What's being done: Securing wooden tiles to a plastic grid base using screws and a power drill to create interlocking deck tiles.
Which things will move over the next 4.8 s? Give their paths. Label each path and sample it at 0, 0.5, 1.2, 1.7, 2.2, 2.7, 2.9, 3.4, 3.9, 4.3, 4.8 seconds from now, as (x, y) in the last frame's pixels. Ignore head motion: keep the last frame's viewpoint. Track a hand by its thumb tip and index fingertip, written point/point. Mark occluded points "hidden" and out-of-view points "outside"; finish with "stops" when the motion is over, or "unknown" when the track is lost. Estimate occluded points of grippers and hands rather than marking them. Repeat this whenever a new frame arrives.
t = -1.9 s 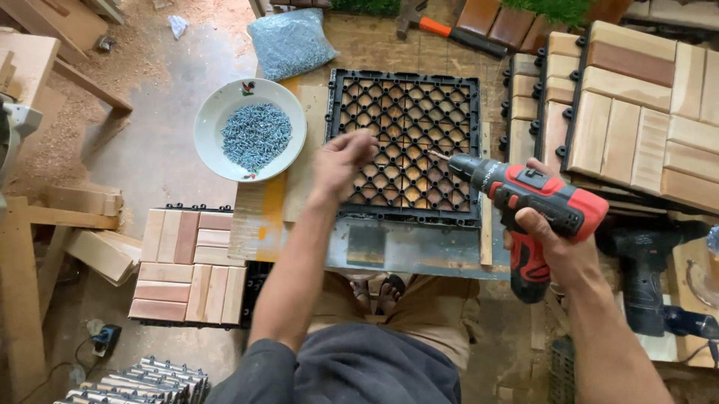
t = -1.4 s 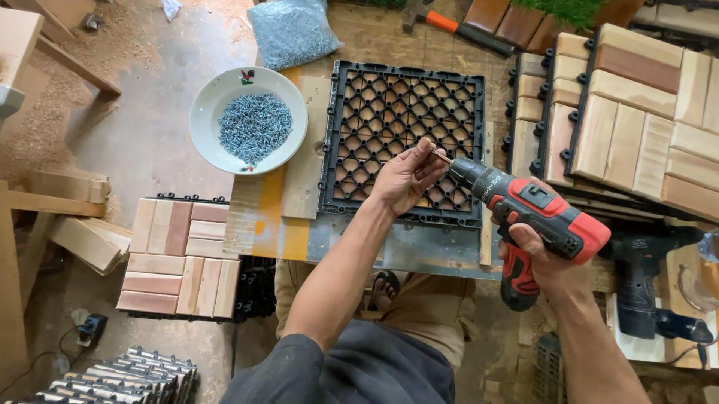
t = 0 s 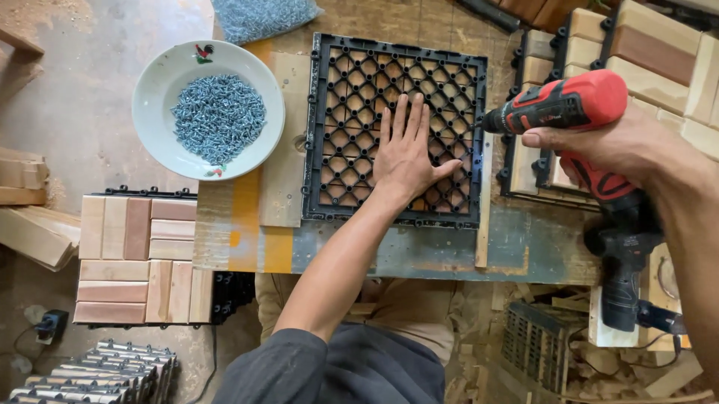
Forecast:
red and black cordless drill: (575, 118) (570, 98) (564, 105) (588, 120) (575, 195) (581, 204) (574, 186) (601, 125) (576, 85) (567, 71) (536, 79)
small silver screw: hidden hidden hidden (444, 118) (444, 114) (458, 131) (457, 120) (485, 107) (470, 98) hidden hidden
left hand: (461, 164)/(425, 102) (457, 160)/(430, 105) (222, 110)/(224, 108) (442, 114)/(441, 111) (435, 104)/(448, 112) (450, 121)/(460, 124) (448, 117)/(459, 123) (469, 133)/(428, 73) (474, 137)/(427, 77) (472, 136)/(425, 78) (458, 133)/(439, 91)
right hand: (524, 139)/(540, 146) (519, 130)/(522, 122) (515, 136)/(523, 119) (533, 149)/(572, 167) (543, 206)/(546, 196) (543, 225)/(569, 154) (538, 207)/(573, 133) (556, 129)/(571, 124) (527, 104)/(539, 99) (520, 99)/(545, 106) (497, 121)/(500, 99)

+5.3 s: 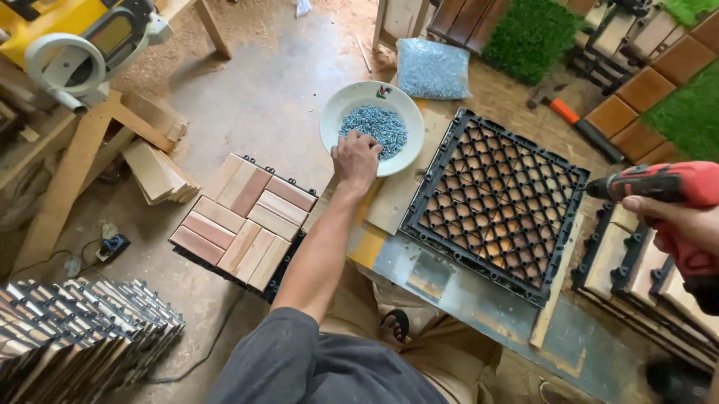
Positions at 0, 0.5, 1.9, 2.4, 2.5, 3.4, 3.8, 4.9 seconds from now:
red and black cordless drill: (668, 193) (658, 273) (681, 199) (675, 170) (673, 167) (647, 233) (575, 226) (599, 261)
small silver screw: hidden (519, 186) (588, 173) hidden hidden hidden hidden hidden
left hand: (381, 145)/(376, 146) (510, 179)/(515, 180) (546, 211)/(526, 160) (544, 213)/(523, 161) (544, 213)/(523, 161) (393, 145)/(378, 130) (381, 130)/(379, 133) (502, 180)/(508, 185)
right hand: (627, 197)/(624, 183) (659, 279)/(636, 265) (647, 187)/(652, 198) (626, 177)/(652, 179) (623, 178)/(648, 177) (621, 222)/(630, 216) (556, 226)/(559, 223) (571, 275)/(605, 230)

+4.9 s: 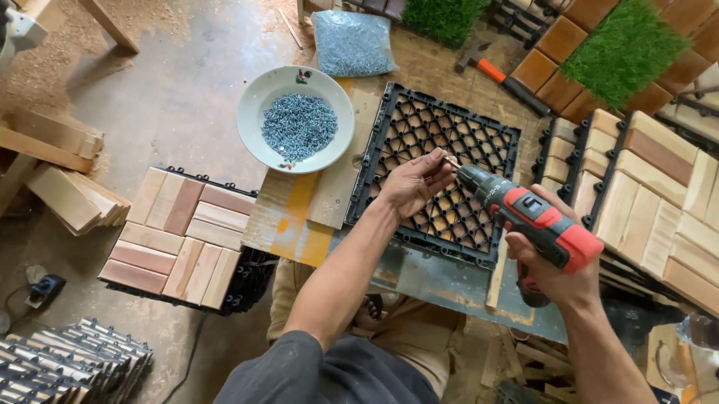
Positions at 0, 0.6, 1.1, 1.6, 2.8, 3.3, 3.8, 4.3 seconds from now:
red and black cordless drill: (534, 222) (562, 106) (540, 83) (526, 77) (546, 191) (515, 208) (528, 216) (537, 101)
small silver screw: (446, 157) (473, 106) hidden hidden hidden hidden hidden hidden
small silver screw: hidden hidden hidden hidden hidden (401, 136) (428, 162) (452, 103)
left hand: (438, 153)/(445, 156) (463, 163)/(433, 118) (460, 164)/(432, 118) (460, 164)/(431, 118) (303, 132)/(298, 133) (394, 132)/(398, 136) (424, 153)/(430, 168) (450, 159)/(419, 113)
right hand: (510, 241)/(537, 190) (531, 103)/(545, 95) (506, 99)/(518, 103) (495, 103)/(506, 101) (510, 198)/(521, 197) (477, 219)/(480, 217) (499, 241)/(519, 171) (504, 103)/(518, 93)

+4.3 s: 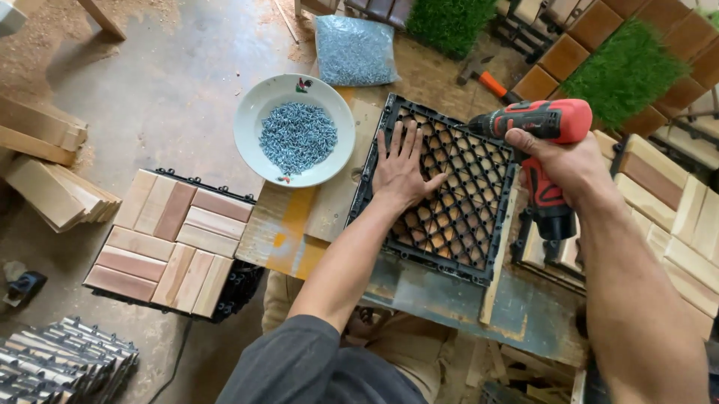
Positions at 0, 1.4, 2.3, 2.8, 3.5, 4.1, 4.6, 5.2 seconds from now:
red and black cordless drill: (541, 132) (513, 124) (488, 233) (458, 235) (489, 215) (506, 113) (494, 78) (477, 98)
small silver screw: hidden hidden hidden (351, 140) (403, 159) (425, 113) hidden hidden
left hand: (449, 176)/(420, 127) (366, 136)/(355, 123) (308, 121)/(306, 117) (343, 127)/(345, 138) (401, 144)/(403, 167) (440, 169)/(410, 122) (440, 168)/(409, 121) (425, 152)/(418, 129)
right hand: (509, 133)/(523, 122) (471, 141)/(492, 149) (448, 241)/(457, 249) (423, 242)/(427, 247) (445, 236)/(478, 176) (475, 115)/(488, 112) (462, 102)/(472, 94) (439, 124)/(467, 121)

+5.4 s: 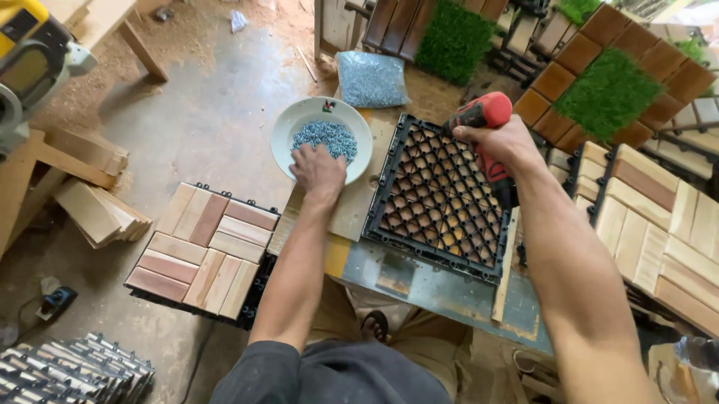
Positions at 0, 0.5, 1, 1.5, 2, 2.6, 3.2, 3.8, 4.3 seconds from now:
red and black cordless drill: (483, 119) (493, 197) (475, 213) (488, 214) (477, 121) (448, 85) (421, 94) (473, 166) (439, 203)
small silver screw: hidden hidden (387, 159) (408, 179) (406, 124) hidden hidden hidden hidden
left hand: (342, 159)/(327, 155) (326, 148)/(329, 142) (378, 154)/(386, 156) (402, 174)/(409, 180) (435, 179)/(400, 143) (434, 179)/(396, 141) (412, 158)/(403, 148) (326, 146)/(324, 146) (334, 144)/(336, 151)
right hand: (457, 132)/(469, 134) (460, 203)/(469, 206) (445, 222)/(453, 217) (468, 238)/(476, 179) (451, 122)/(463, 108) (423, 107)/(434, 108) (408, 122)/(416, 107) (445, 172)/(456, 172) (415, 209)/(419, 212)

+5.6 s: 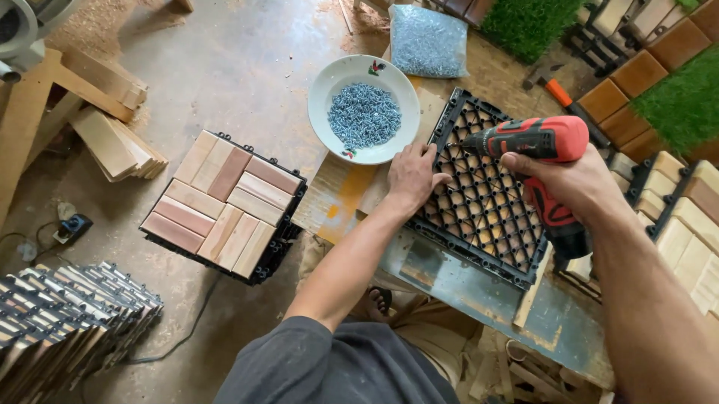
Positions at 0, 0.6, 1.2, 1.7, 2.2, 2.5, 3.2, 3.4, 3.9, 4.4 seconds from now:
red and black cordless drill: (537, 149) (518, 118) (497, 117) (529, 139) (531, 209) (530, 210) (524, 218) (524, 224) (531, 181) (502, 149)
small silver screw: hidden hidden hidden hidden hidden (390, 123) (431, 153) (437, 166) (444, 164) hidden
left hand: (452, 179)/(434, 146) (455, 183)/(435, 147) (453, 181)/(434, 147) (363, 129)/(361, 126) (354, 112)/(353, 105) (389, 119)/(390, 133) (430, 139)/(428, 156) (436, 155)/(433, 168) (429, 180)/(421, 158) (431, 181)/(422, 162)
right hand: (504, 159)/(510, 145) (483, 144)/(481, 126) (473, 147)/(471, 127) (490, 158)/(506, 151) (496, 214)/(507, 210) (496, 214)/(499, 210) (494, 235)/(508, 208) (498, 250)/(514, 190) (500, 193)/(511, 175) (478, 176)/(479, 156)

